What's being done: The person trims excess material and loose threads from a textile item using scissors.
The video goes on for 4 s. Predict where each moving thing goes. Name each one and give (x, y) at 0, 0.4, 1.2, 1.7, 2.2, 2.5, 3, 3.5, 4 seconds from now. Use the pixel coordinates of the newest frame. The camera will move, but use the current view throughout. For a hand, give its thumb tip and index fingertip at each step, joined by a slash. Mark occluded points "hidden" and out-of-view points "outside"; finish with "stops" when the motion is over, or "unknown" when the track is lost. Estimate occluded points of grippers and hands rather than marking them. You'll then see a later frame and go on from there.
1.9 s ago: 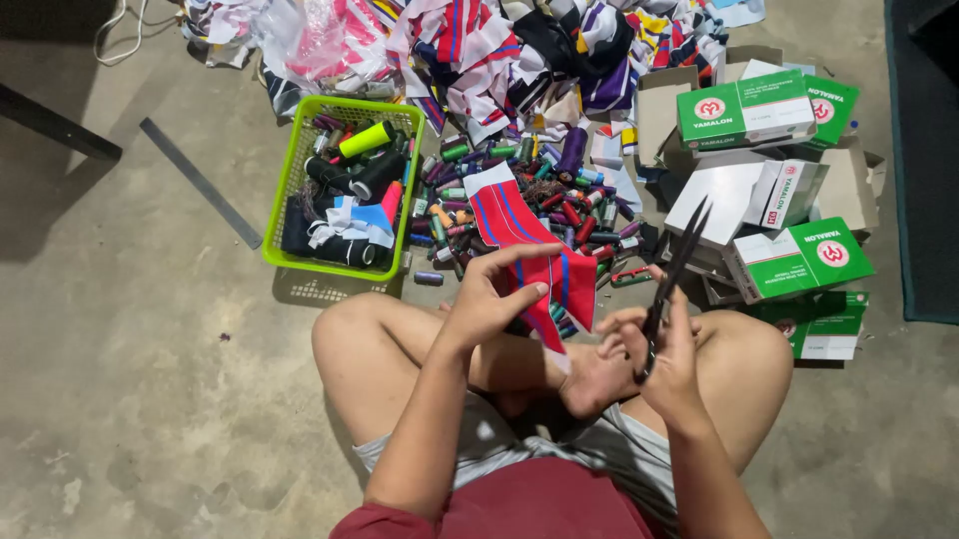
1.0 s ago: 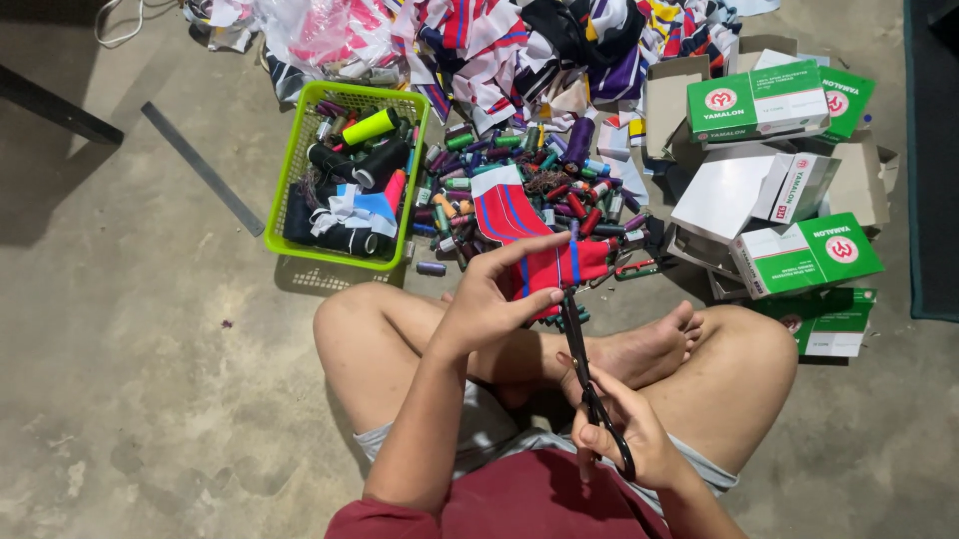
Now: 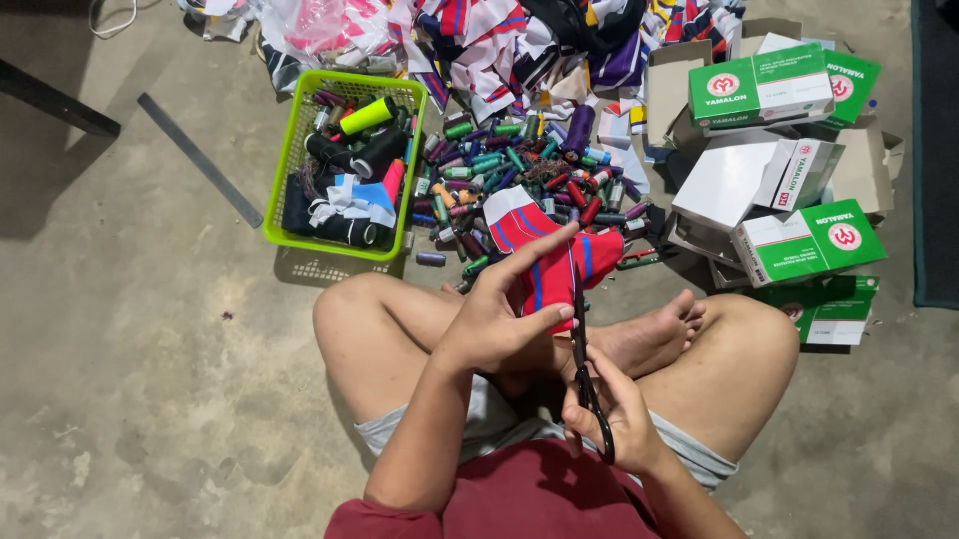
left hand: (574, 307)/(572, 227) (574, 314)/(573, 230) (573, 321)/(573, 236) (576, 324)/(577, 237) (576, 325)/(578, 238) (576, 324)/(577, 239) (567, 297)/(580, 244) (569, 299)/(578, 235) (572, 309)/(574, 227)

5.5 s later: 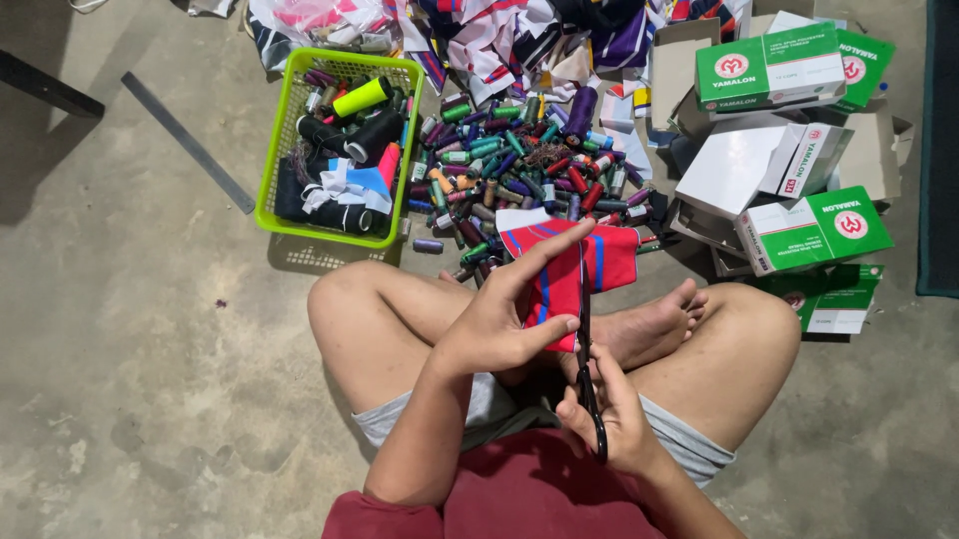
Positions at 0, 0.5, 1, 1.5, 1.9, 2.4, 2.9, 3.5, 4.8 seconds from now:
black scissors: (584, 353) (587, 353) (583, 344) (595, 320) (621, 196) (631, 217) (604, 289) (599, 362) (601, 395)
red fabric strip with blue stripes: (566, 271) (575, 281) (571, 273) (553, 323) (551, 231) (553, 169) (538, 216) (553, 221) (590, 321)
left hand: (579, 318)/(585, 227) (579, 319)/(591, 230) (577, 309)/(574, 218) (548, 327)/(573, 307) (554, 195)/(565, 180) (559, 252)/(562, 218) (554, 288)/(558, 263) (558, 276)/(570, 214) (604, 351)/(610, 263)
right hand: (558, 403)/(562, 357) (557, 401)/(564, 363) (563, 414)/(578, 349) (565, 353)/(588, 302) (588, 191)/(604, 174) (592, 251)/(613, 208) (580, 306)/(594, 274) (585, 407)/(580, 339) (572, 456)/(571, 390)

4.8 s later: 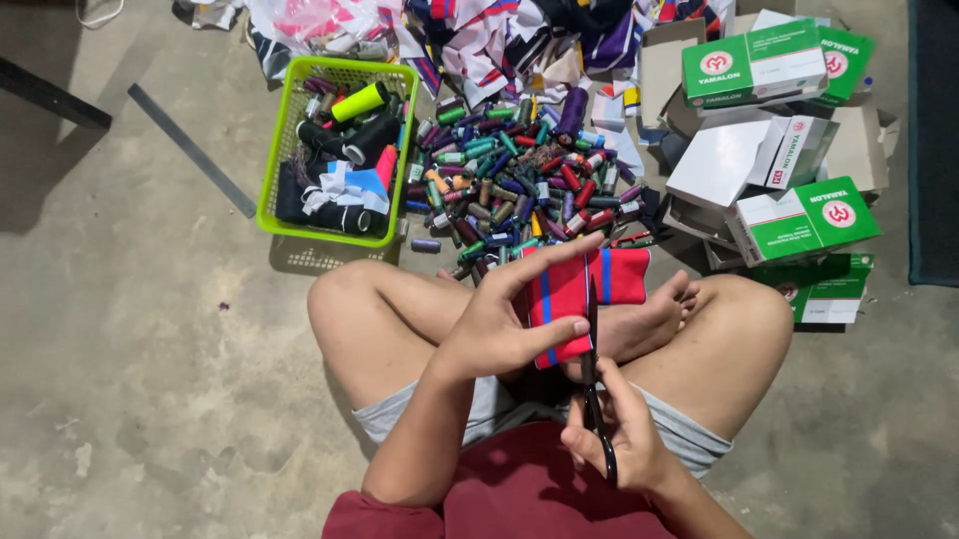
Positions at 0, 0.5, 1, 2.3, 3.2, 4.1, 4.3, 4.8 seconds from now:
black scissors: (590, 373) (592, 391) (592, 392) (597, 390) (597, 388) (594, 388) stops
red fabric strip with blue stripes: (574, 295) (577, 317) (578, 319) (582, 321) (580, 316) stops
left hand: (588, 322)/(592, 239) (592, 352)/(596, 261) (592, 358)/(601, 265) (597, 361)/(609, 272) (592, 359)/(604, 269) stops
right hand: (562, 431)/(562, 371) (561, 453)/(561, 380) (561, 465)/(564, 384) (557, 454)/(569, 392) (555, 459)/(570, 389) (553, 451)/(569, 387) (553, 447)/(569, 381) (551, 433)/(564, 376)

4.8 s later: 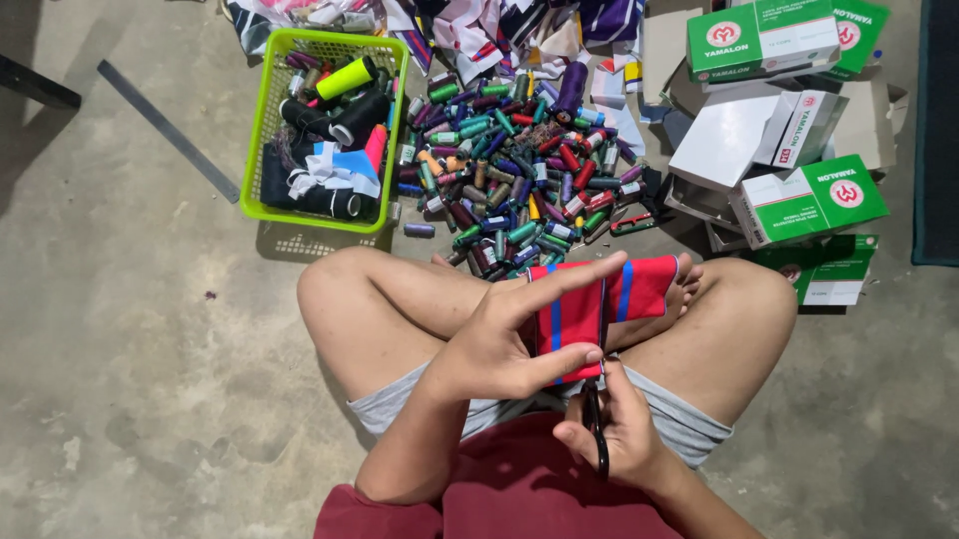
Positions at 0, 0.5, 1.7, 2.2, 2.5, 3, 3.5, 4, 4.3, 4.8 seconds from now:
black scissors: (598, 374) (560, 330) (547, 312) (546, 318) (546, 317) (548, 316) (565, 330) (600, 365) (597, 369) (599, 359)
red fabric strip with blue stripes: (590, 307) (549, 273) (538, 271) (535, 278) (536, 276) (538, 269) (550, 256) (549, 250) (564, 258) (583, 280)
left hand: (599, 352)/(616, 263) (561, 296)/(557, 220) (540, 283)/(547, 235) (536, 264)/(544, 239) (533, 257)/(544, 241) (524, 256)/(538, 232) (541, 241)/(558, 216) (556, 253)/(571, 197) (565, 274)/(580, 201) (589, 314)/(599, 216)
right hand: (556, 427)/(568, 367) (536, 365)/(550, 317) (529, 337)/(528, 311) (527, 344)/(526, 315) (527, 342)/(527, 316) (530, 342)/(530, 313) (548, 372)/(539, 322) (595, 427)/(566, 336) (593, 440)/(562, 342) (572, 424)/(570, 360)

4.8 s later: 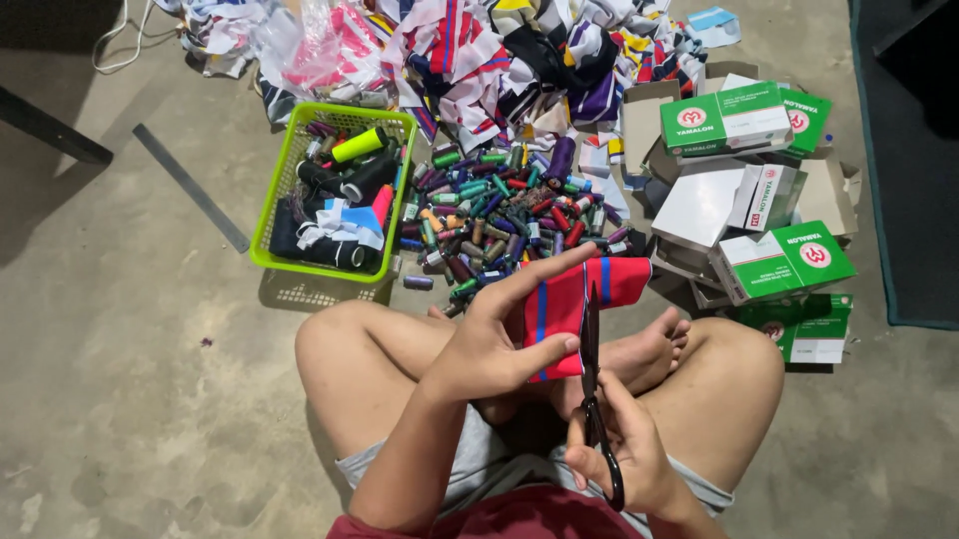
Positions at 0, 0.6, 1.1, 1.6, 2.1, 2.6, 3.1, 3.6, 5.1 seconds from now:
black scissors: (590, 392) (588, 408) (591, 414) (589, 415) (588, 415) (583, 418) (587, 417) (586, 416) (581, 472)
red fabric strip with blue stripes: (572, 307) (574, 317) (581, 324) (576, 319) (562, 308) (566, 318) (575, 326) (572, 329) (575, 421)
left hand: (578, 337)/(585, 252) (575, 367)/(577, 252) (580, 365)/(587, 261) (574, 340)/(588, 267) (567, 326)/(583, 263) (572, 344)/(584, 278) (580, 365)/(586, 273) (579, 370)/(585, 272) (577, 450)/(593, 365)
right hand: (565, 455)/(563, 395) (564, 476)/(562, 405) (559, 479)/(561, 417) (560, 482)/(562, 415) (556, 478)/(559, 398) (557, 491)/(547, 392) (557, 490)/(559, 423) (552, 479)/(557, 421) (542, 531)/(548, 467)

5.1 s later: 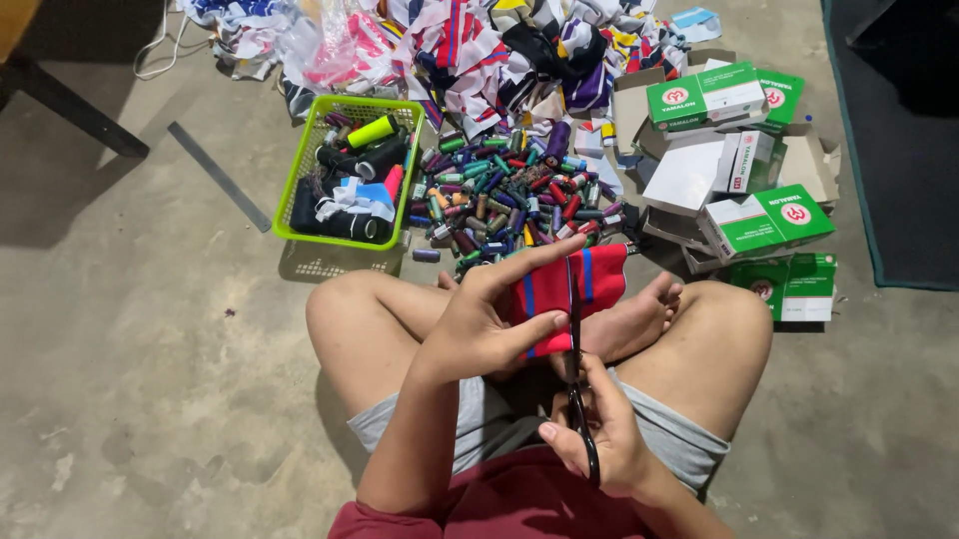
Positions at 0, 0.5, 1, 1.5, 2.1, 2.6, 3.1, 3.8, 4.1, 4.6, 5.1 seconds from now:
black scissors: (575, 374) (582, 379) (580, 357) (578, 337) (576, 342) (574, 333) (574, 333) (573, 334) (573, 335) stops
red fabric strip with blue stripes: (563, 292) (572, 304) (569, 269) (567, 239) (556, 232) (554, 232) (555, 232) (556, 236) (555, 235) (550, 237) (539, 236)
left hand: (565, 316)/(577, 243) (575, 327)/(588, 248) (572, 294)/(585, 221) (565, 264)/(577, 194) (562, 259)/(572, 186) (556, 261)/(569, 185) (556, 264)/(569, 185) (555, 269)/(566, 189) (556, 270)/(566, 191) (558, 251)/(574, 206) (557, 259)/(574, 214)
right hand: (540, 425)/(546, 373) (551, 436)/(552, 382) (547, 400)/(551, 364) (542, 376)/(553, 354) (544, 389)/(551, 339) (544, 383)/(546, 329) (542, 378)/(548, 343) (538, 377)/(547, 338) (537, 377)/(547, 340) (539, 380)/(548, 340) (539, 388)/(545, 333)

